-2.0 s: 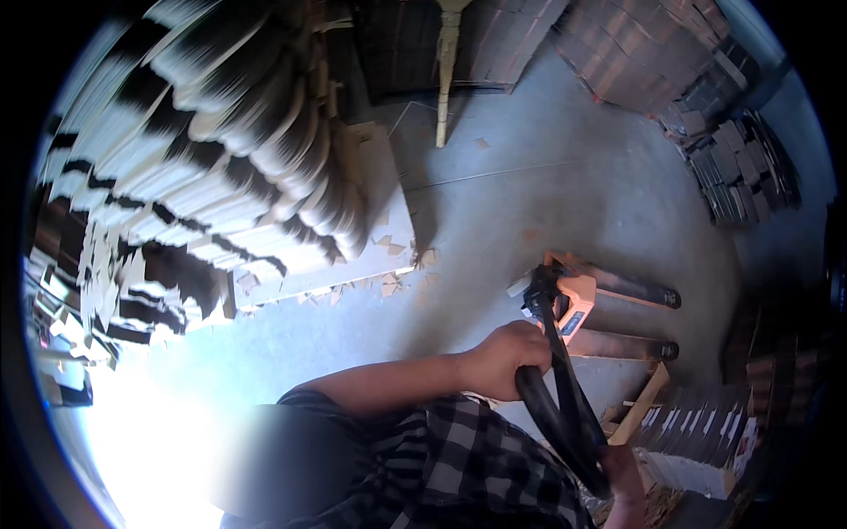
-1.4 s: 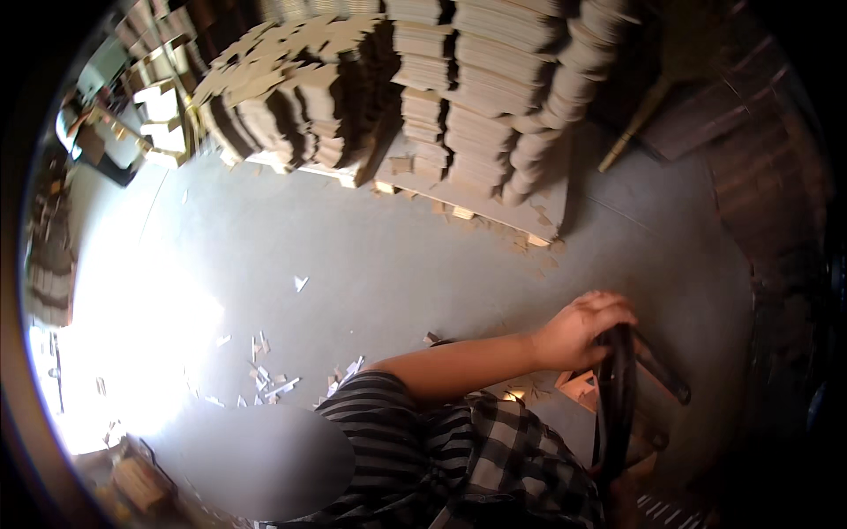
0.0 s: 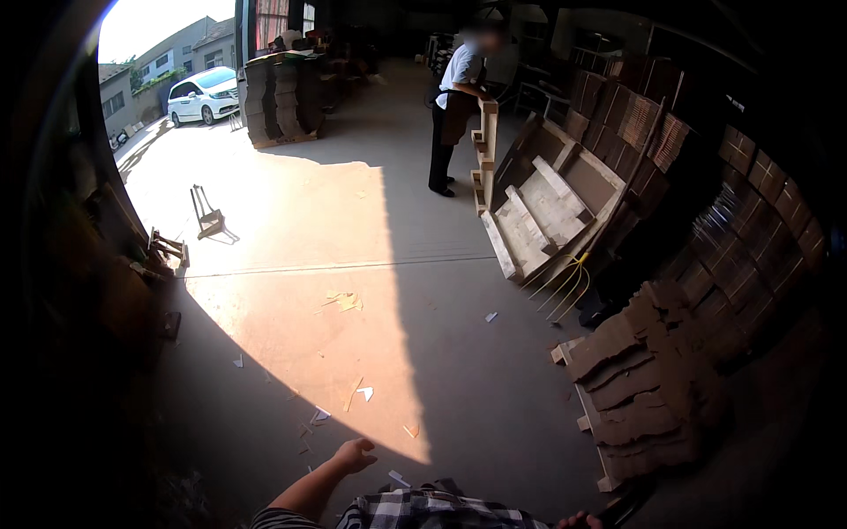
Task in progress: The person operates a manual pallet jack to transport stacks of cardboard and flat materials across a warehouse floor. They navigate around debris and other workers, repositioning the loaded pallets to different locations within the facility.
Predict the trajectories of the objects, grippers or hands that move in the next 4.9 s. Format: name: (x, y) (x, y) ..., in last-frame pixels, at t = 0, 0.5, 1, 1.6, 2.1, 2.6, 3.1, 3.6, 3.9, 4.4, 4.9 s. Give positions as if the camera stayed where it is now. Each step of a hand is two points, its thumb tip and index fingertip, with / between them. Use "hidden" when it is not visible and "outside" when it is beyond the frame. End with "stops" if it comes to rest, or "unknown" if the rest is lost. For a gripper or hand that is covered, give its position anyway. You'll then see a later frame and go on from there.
orange pallet jack with black handle: (625, 505) (509, 288) (414, 175) (370, 125) (368, 110) (365, 101) (360, 80) (376, 75) (389, 73) (413, 73) (441, 70)
left hand: (374, 461)/(368, 449) (278, 315)/(274, 314) (301, 199)/(303, 197) (287, 151)/(287, 151) (298, 134)/(297, 137) (311, 113)/(311, 114) (340, 98)/(342, 99) (365, 93)/(365, 94) (403, 76)/(405, 76) (397, 89)/(397, 90) (455, 85)/(456, 86)
right hand: (591, 516)/(580, 518) (471, 303)/(464, 311) (387, 181)/(384, 185) (355, 131)/(353, 133) (355, 116)/(353, 118) (352, 107)/(350, 109) (362, 87)/(361, 88) (372, 81)/(371, 82) (386, 79)/(385, 79) (421, 78)/(421, 80) (451, 74)/(450, 75)

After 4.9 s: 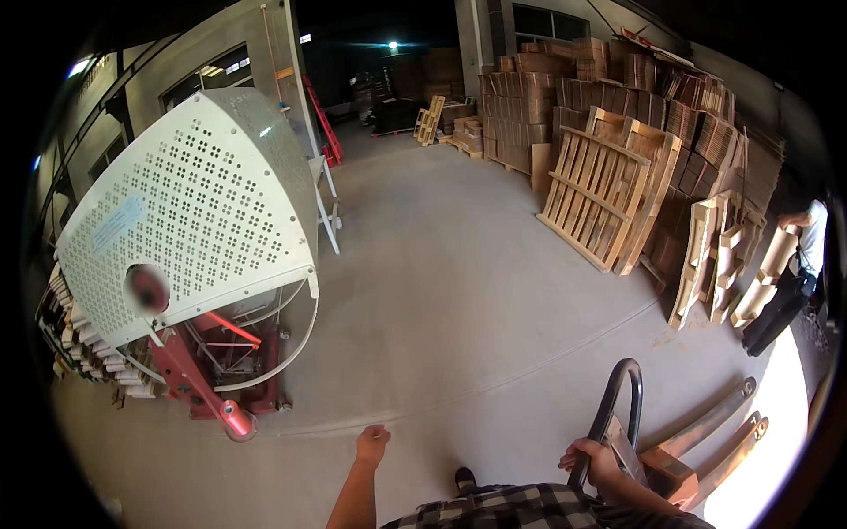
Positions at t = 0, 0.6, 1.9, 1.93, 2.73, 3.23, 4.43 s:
orange pallet jack with black handle: (664, 476) (530, 265) (456, 127) (454, 127) hidden hidden hidden
left hand: (388, 441)/(382, 435) (388, 331)/(387, 333) (404, 169)/(403, 171) (409, 160)/(409, 161) (367, 167)/(365, 170) (381, 129)/(382, 129) (359, 127)/(360, 128)
right hand: (575, 444)/(569, 453) (467, 236)/(464, 242) (446, 137)/(443, 139) (445, 135)/(442, 138) (418, 124)/(416, 125) (407, 119)/(405, 120) (381, 107)/(380, 109)

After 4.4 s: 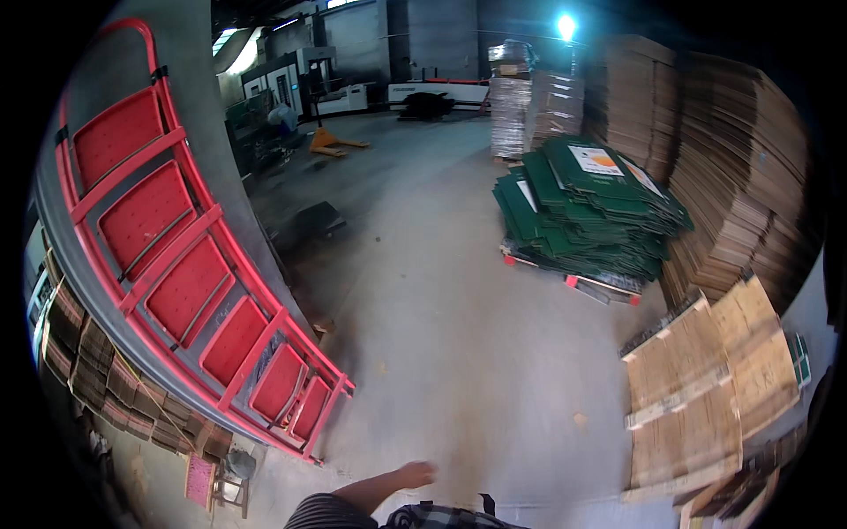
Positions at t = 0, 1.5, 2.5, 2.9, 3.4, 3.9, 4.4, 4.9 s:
orange pallet jack with black handle: hidden (457, 174) (424, 171) (414, 143) (412, 124) (407, 116) (419, 112) (423, 114)
left hand: (434, 480)/(436, 472) (354, 211)/(354, 211) (375, 182)/(374, 184) (398, 147)/(400, 148) (376, 150)/(376, 152) (372, 142)/(371, 144) (385, 124)/(385, 126) (376, 133)/(375, 134)
right hand: outside (440, 182)/(438, 187) (417, 167)/(417, 168) (401, 149)/(400, 148) (409, 133)/(409, 131) (413, 121)/(414, 122) (418, 115)/(418, 114) (424, 118)/(424, 117)

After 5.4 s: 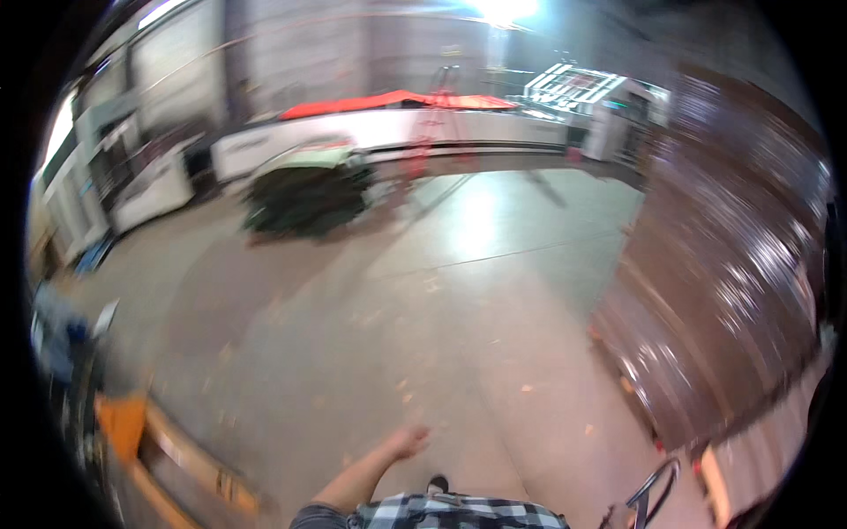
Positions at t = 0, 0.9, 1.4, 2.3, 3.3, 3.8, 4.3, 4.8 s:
orange pallet jack with black handle: (651, 495) (623, 415) (686, 435) (527, 454) hidden hidden hidden hidden
left hand: (433, 442)/(430, 432) (568, 379)/(594, 374) (690, 376)/(709, 361) (628, 447)/(667, 441) unknown
right hand: (612, 504)/(615, 507) (496, 438)/(520, 447) unknown

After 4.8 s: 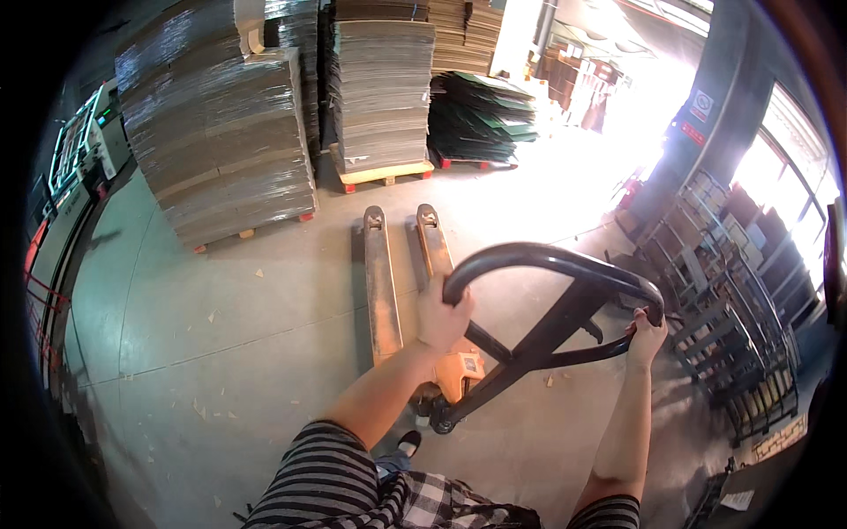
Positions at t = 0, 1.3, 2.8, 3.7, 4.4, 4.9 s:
orange pallet jack with black handle: (443, 370) (483, 178) (394, 168) (446, 119) (456, 148) (479, 146)
wooden pallet stacked with gray cardboard sheets: (383, 101) (383, 101) (383, 101) (383, 101) (440, 72) (461, 70)
left hand: (466, 287)/(458, 284) (448, 126)/(445, 126) (422, 86)/(416, 83) (428, 113)/(426, 112) (455, 236)/(452, 224) (489, 233)/(485, 232)
right hand: (640, 307)/(642, 310) (541, 133)/(543, 135) (485, 87)/(486, 88) (501, 112)/(501, 114) (527, 239)/(524, 241) (533, 226)/(529, 226)

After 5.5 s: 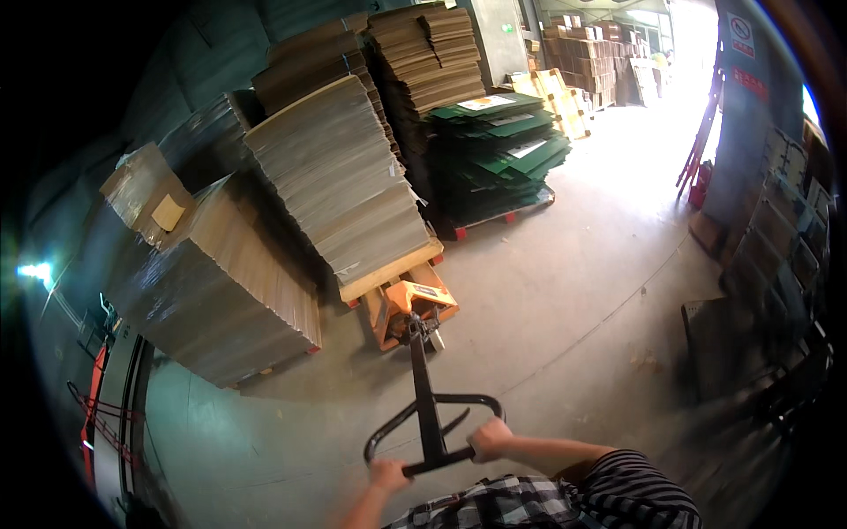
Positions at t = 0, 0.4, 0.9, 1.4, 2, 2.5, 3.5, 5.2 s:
orange pallet jack with black handle: (412, 308) (418, 314) (407, 324) (412, 338) (393, 388) (412, 397) (353, 474) (323, 441)
wooden pallet stacked with gray cardboard sheets: (341, 188) (349, 188) (339, 199) (343, 208) (315, 269) (336, 265) (243, 349) (232, 309)
left hand: (411, 479)/(405, 471) (395, 453)/(384, 446) (411, 457)/(404, 455) (443, 504)/(437, 495) (446, 523)/(443, 513) outside outside outside
right hand: (480, 455)/(482, 447) (469, 424)/(471, 417) (489, 431)/(489, 422) (516, 473)/(516, 463) (518, 493)/(518, 483) (528, 528)/(527, 518) outside outside

